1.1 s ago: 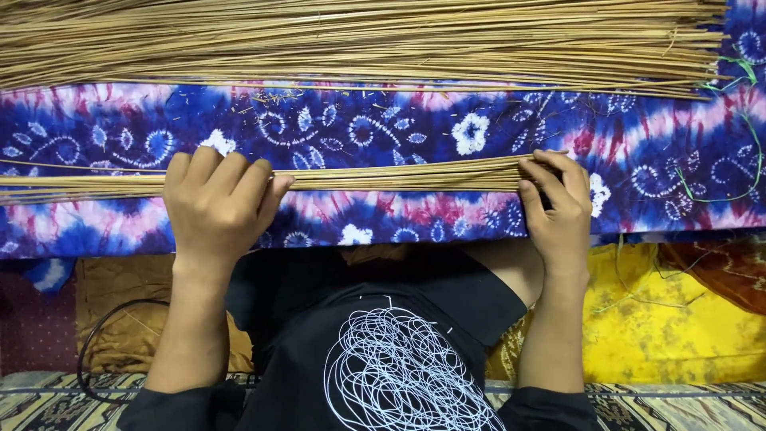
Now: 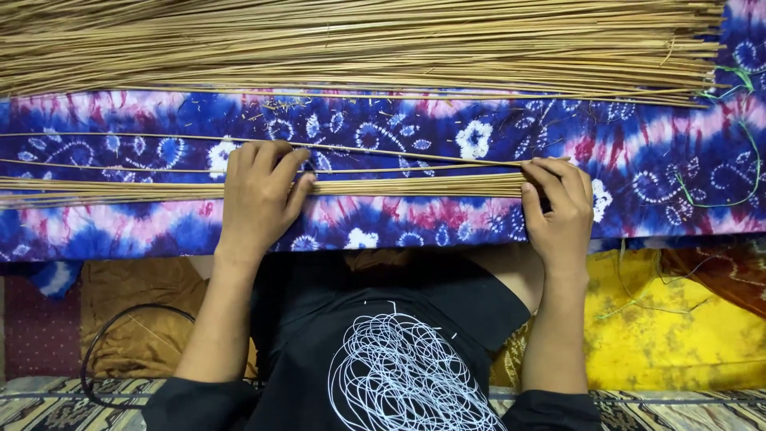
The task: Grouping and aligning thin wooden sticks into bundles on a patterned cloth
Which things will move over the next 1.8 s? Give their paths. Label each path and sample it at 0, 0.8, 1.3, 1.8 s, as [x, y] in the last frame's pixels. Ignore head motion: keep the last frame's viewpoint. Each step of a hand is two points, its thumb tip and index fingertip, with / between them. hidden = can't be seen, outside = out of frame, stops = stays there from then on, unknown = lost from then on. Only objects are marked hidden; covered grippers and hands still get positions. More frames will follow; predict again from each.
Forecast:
left hand: [316, 170]/[307, 153] [274, 170]/[253, 171] [337, 196]/[329, 172] [333, 191]/[315, 181]
right hand: [523, 181]/[522, 166] [511, 196]/[517, 171] [508, 196]/[511, 176] [506, 213]/[517, 201]

